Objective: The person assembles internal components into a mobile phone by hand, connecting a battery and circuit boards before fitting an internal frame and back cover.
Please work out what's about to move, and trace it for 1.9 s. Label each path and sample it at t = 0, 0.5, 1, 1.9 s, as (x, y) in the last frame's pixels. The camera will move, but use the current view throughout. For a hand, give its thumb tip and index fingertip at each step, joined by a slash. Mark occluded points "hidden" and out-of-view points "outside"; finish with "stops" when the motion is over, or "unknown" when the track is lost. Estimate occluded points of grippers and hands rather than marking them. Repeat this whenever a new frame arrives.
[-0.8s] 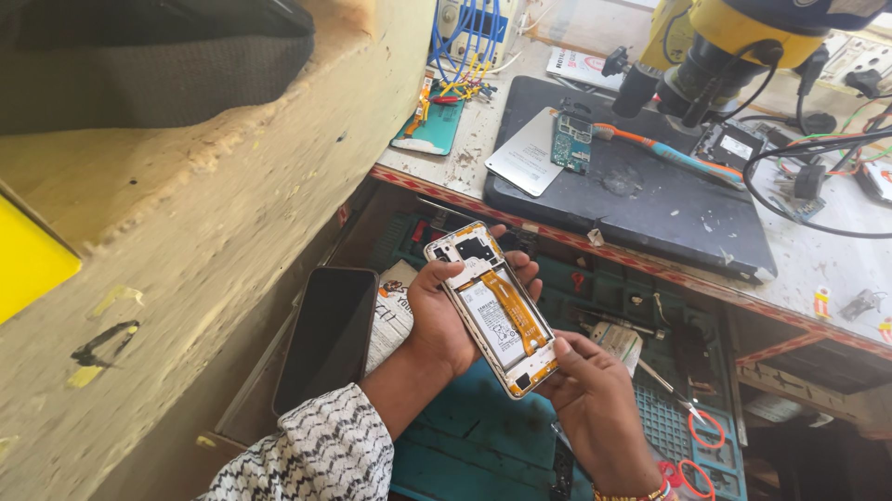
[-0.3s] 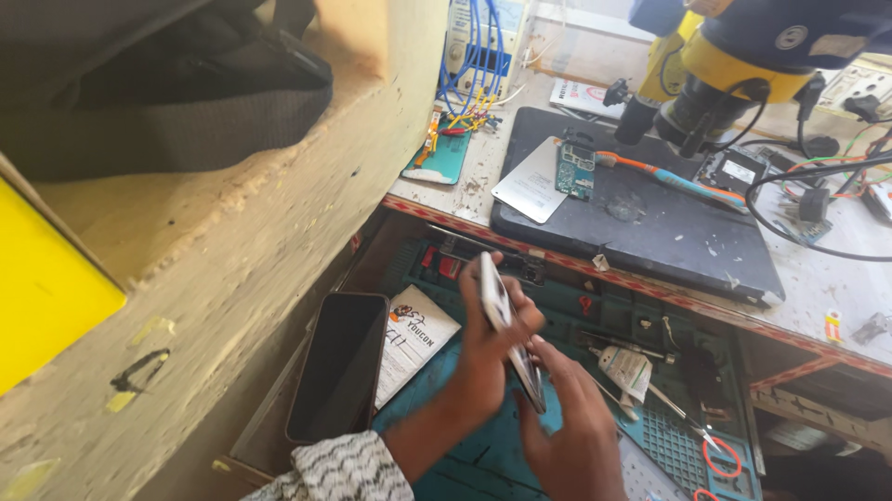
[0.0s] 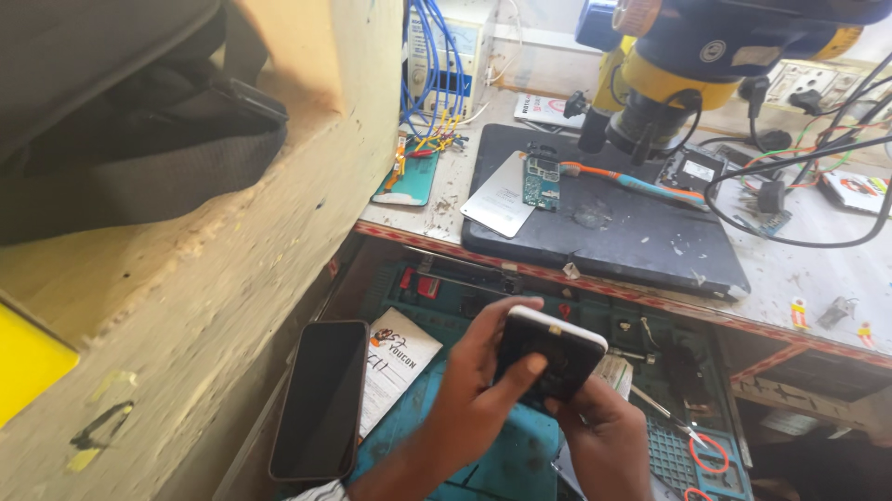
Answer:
white-framed smartphone with exposed internals: (546, 360) (570, 427) (570, 436) (585, 440)
left hand: (544, 363)/(538, 307) (545, 421)/(552, 394) (555, 440)/(560, 407) (530, 465)/(527, 421)
right hand: (552, 405)/(553, 374) (577, 447)/(586, 388) (595, 454)/(597, 417) (628, 473)/(630, 435)

